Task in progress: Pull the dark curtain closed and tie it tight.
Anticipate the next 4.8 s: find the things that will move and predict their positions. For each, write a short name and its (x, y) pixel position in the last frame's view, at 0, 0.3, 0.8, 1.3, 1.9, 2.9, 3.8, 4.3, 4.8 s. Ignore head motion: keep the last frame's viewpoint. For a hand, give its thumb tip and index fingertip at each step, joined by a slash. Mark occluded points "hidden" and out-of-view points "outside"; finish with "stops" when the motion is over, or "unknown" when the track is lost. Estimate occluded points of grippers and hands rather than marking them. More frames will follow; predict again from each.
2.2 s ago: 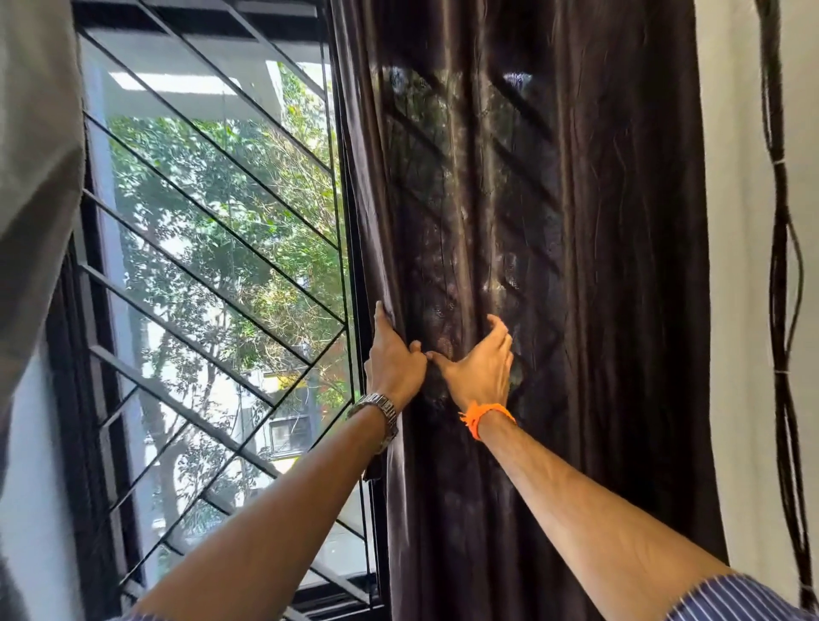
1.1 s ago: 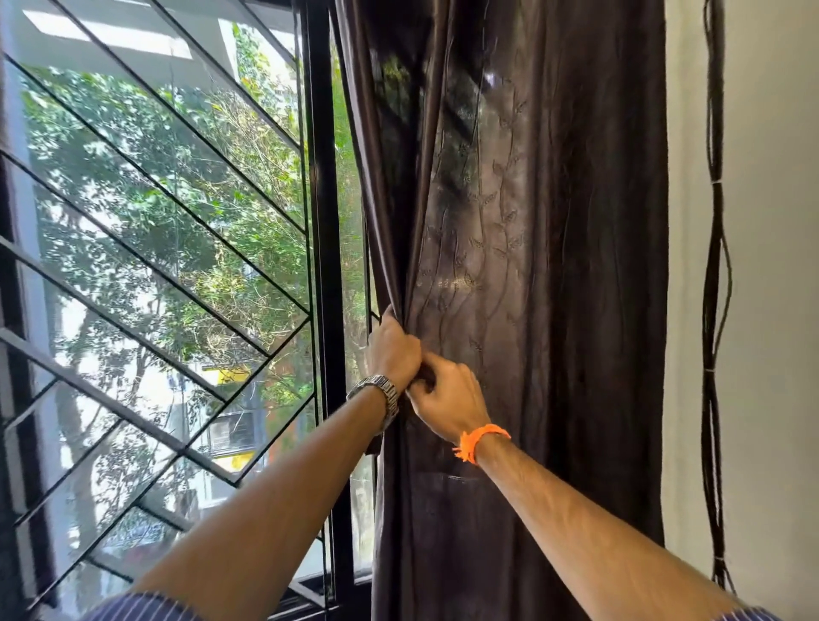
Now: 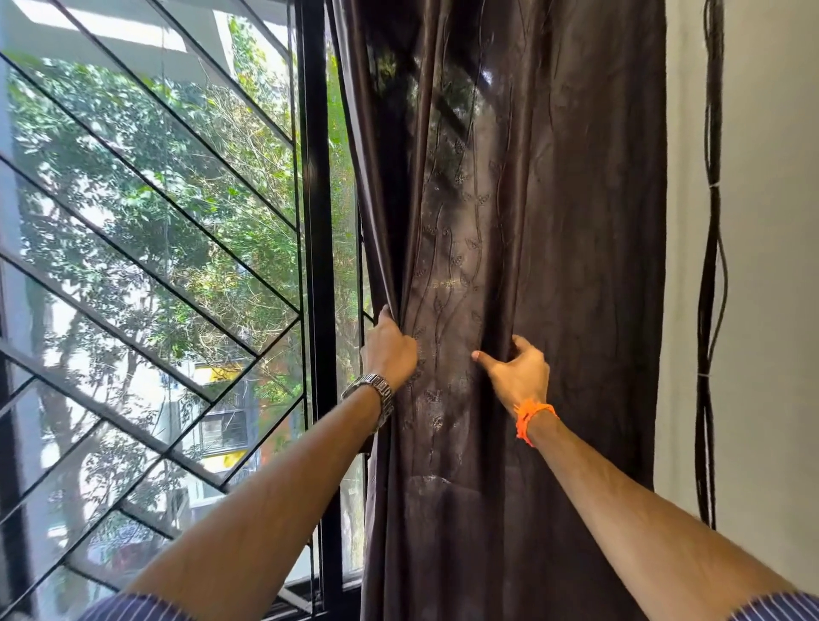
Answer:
dark brown curtain: (505, 314) (506, 308) (495, 306) (500, 313) (494, 309) (489, 315) (531, 320) stops
left hand: (396, 345)/(384, 307) (407, 344)/(397, 307) (442, 316)/(446, 330) (469, 322)/(450, 321) (419, 328)/(420, 324) (404, 336)/(414, 319) (507, 326)/(506, 336) (533, 327)/(515, 324) (513, 356)/(517, 349)
right hand: (473, 352)/(491, 343) (459, 349)/(465, 349) (435, 348)/(435, 328) (436, 373)/(428, 338) (469, 376)/(456, 336) (485, 337)/(551, 320) (530, 346)/(523, 333) (513, 369)/(507, 346) (526, 390)/(503, 377)

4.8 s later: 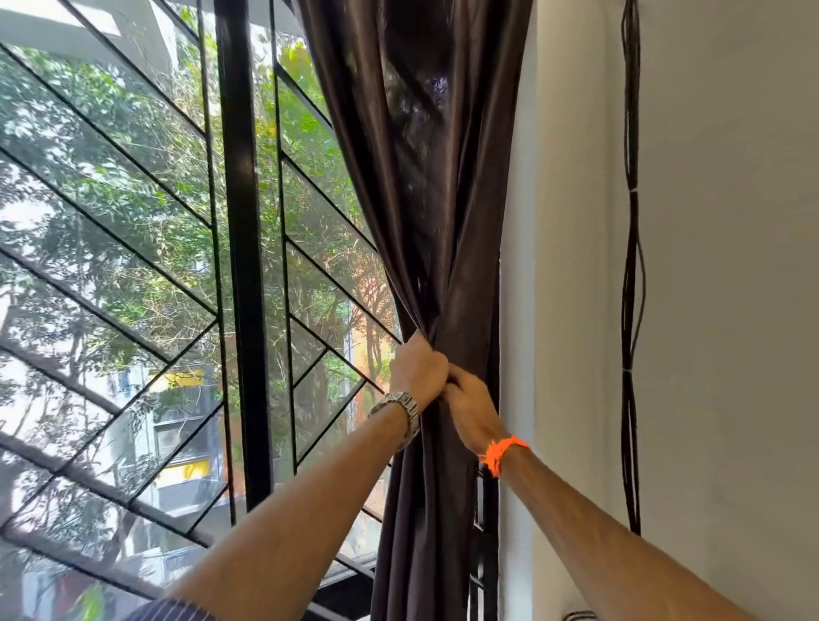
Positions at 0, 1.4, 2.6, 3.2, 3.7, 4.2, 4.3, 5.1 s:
dark brown curtain: (450, 320) (434, 322) (427, 354) (440, 358) (435, 361) (429, 353) (427, 353) (432, 338)
dark fabric curtain tieback: hidden (401, 440) (390, 410) (411, 391) (408, 400) (427, 409) (426, 421) (443, 387)
left hand: (431, 356)/(436, 349) (476, 324)/(420, 335) (385, 403)/(385, 419) (429, 410)/(432, 399) (397, 410)/(404, 417) (407, 424)/(413, 419) (414, 422)/(419, 419) (429, 406)/(447, 403)
right hand: (441, 389)/(421, 378) (407, 427)/(418, 342) (433, 403)/(424, 392) (424, 408)/(414, 416) (413, 401)/(459, 397) (444, 408)/(438, 401) (444, 408)/(439, 401) (446, 391)/(433, 379)

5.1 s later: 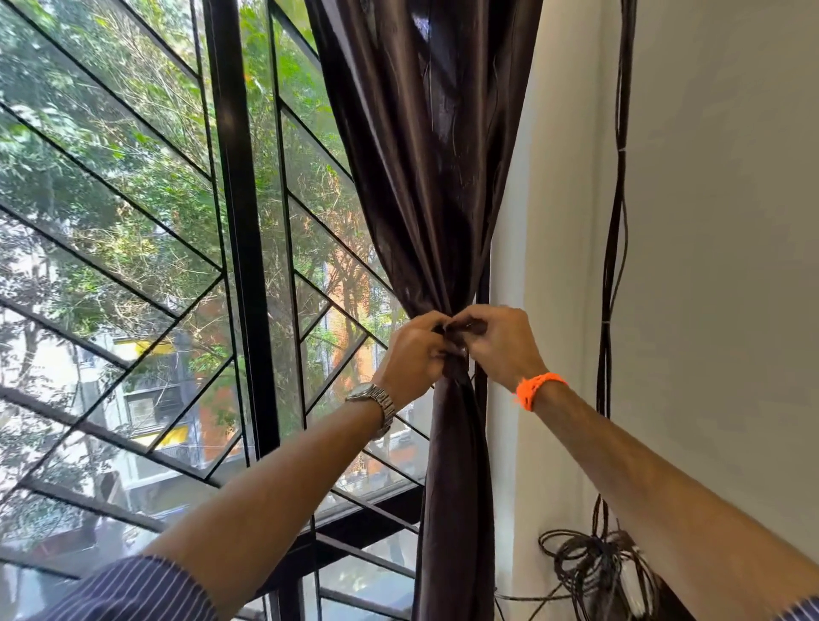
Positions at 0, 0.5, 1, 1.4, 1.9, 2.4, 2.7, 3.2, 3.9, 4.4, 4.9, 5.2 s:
dark brown curtain: (445, 288) (445, 301) (452, 283) (444, 281) (451, 283) (445, 292) (448, 286) (451, 291) (446, 298) (445, 294) (411, 241) (399, 234)
dark fabric curtain tieback: (456, 333) (453, 351) (448, 337) (436, 339) (444, 344) (446, 347) (448, 348) (455, 358) (446, 355) (431, 351) (411, 332) (411, 332)
left hand: (443, 350)/(459, 348) (435, 352)/(446, 342) (463, 361)/(447, 328) (451, 361)/(435, 341) (451, 361)/(443, 342) (434, 349)/(437, 347) (436, 349)/(435, 357) (450, 351)/(443, 364) (430, 345)/(435, 345) (396, 292)/(404, 289) (400, 123)/(346, 96) (365, 155)/(347, 118)
right hand: (459, 336)/(447, 325) (448, 365)/(444, 341) (443, 340)/(436, 330) (441, 325)/(442, 323) (444, 328)/(454, 323) (461, 351)/(445, 336) (461, 361)/(452, 329) (455, 372)/(462, 339) (462, 354)/(461, 351) (452, 357)/(458, 354) (410, 218)/(429, 204) (405, 214)/(419, 193)

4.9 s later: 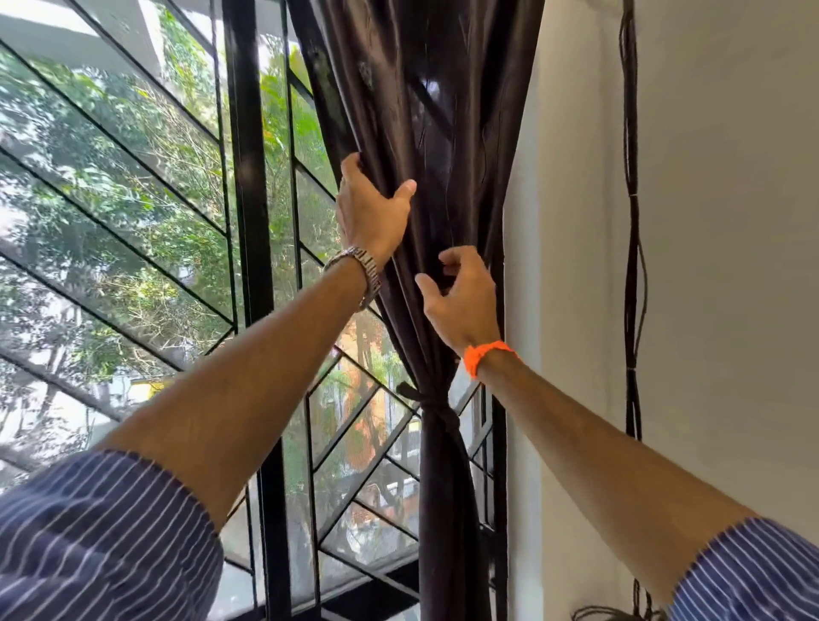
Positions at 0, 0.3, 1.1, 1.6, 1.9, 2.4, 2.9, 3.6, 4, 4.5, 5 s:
dark brown curtain: (422, 294) (410, 286) (422, 292) (424, 293) (428, 279) (424, 288) (390, 291) (294, 301) (65, 316) outside outside
left hand: (410, 181)/(358, 157) (376, 211)/(358, 177) (368, 194)/(360, 173) (380, 176)/(374, 172) (426, 195)/(398, 203) (383, 213)/(383, 212) (391, 189)/(398, 211) (294, 174)/(289, 178) (49, 160)/(47, 161) outside outside
right hand: (421, 272)/(440, 258) (416, 267)/(430, 245) (435, 209)/(492, 194) (417, 227)/(415, 209) (393, 254)/(390, 224) (450, 234)/(506, 215) (399, 240)/(380, 202) (309, 249)/(283, 229) (82, 246)/(59, 235) outside outside

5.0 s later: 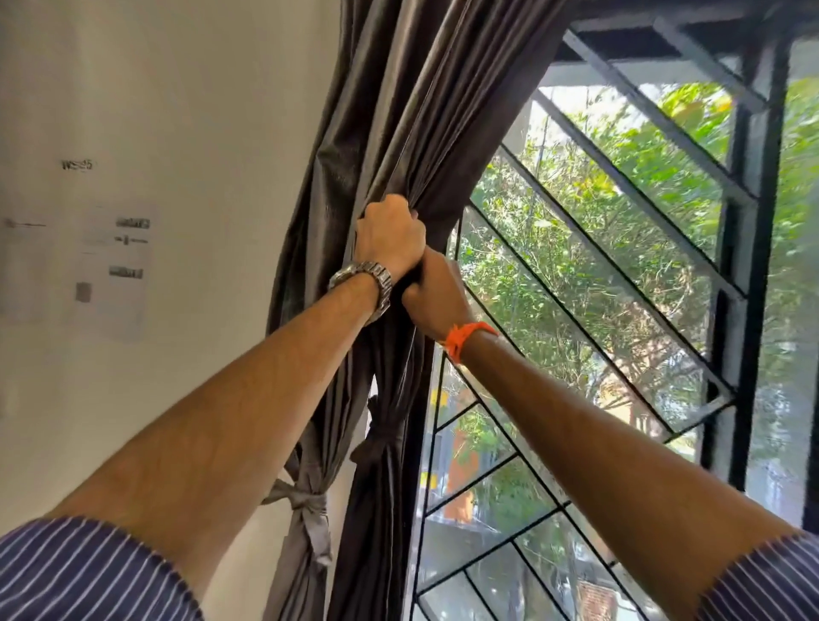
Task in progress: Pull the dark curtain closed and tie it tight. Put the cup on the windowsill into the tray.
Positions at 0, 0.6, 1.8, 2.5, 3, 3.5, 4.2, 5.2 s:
dark brown curtain: (404, 339) (446, 384) outside stops
left hand: (409, 208)/(399, 216) (464, 256)/(450, 253) outside outside outside outside outside outside
right hand: (415, 288)/(401, 277) (459, 332)/(452, 292) outside outside outside outside outside outside

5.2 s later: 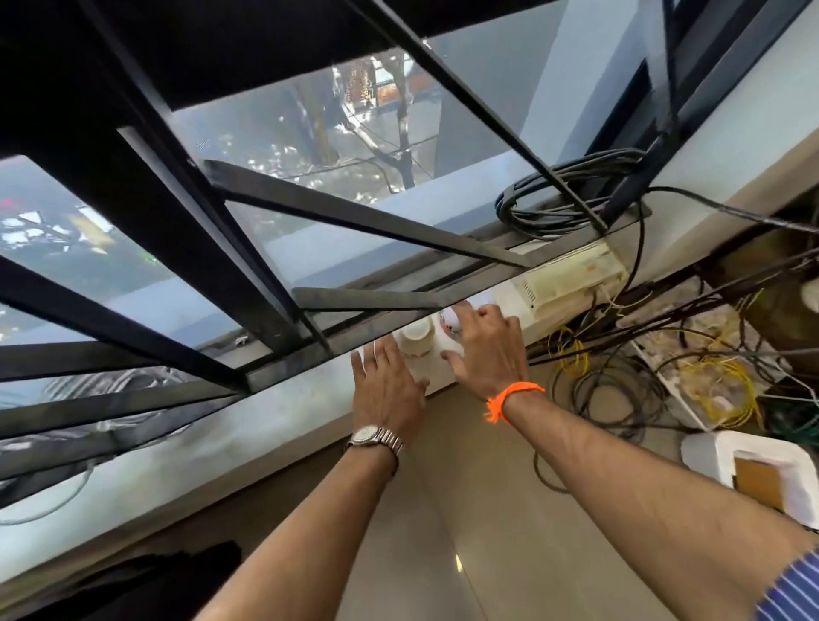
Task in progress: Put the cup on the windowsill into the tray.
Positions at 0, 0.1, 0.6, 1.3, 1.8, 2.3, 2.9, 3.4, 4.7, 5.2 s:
small white cup: (416, 337) (416, 337) (421, 330) (423, 345) (431, 388) (439, 411) (490, 448) outside hidden hidden
left hand: (427, 376)/(389, 333) (430, 365)/(394, 331) (429, 352)/(406, 328) (441, 367)/(410, 331) (451, 391)/(399, 371) (440, 381)/(404, 381) (461, 450)/(443, 410) outside unknown
right hand: (445, 360)/(457, 321) (451, 357)/(463, 313) (448, 350)/(458, 304) (446, 362)/(435, 320) (470, 411)/(433, 345) (459, 398)/(445, 352) (517, 428)/(506, 397) outside unknown

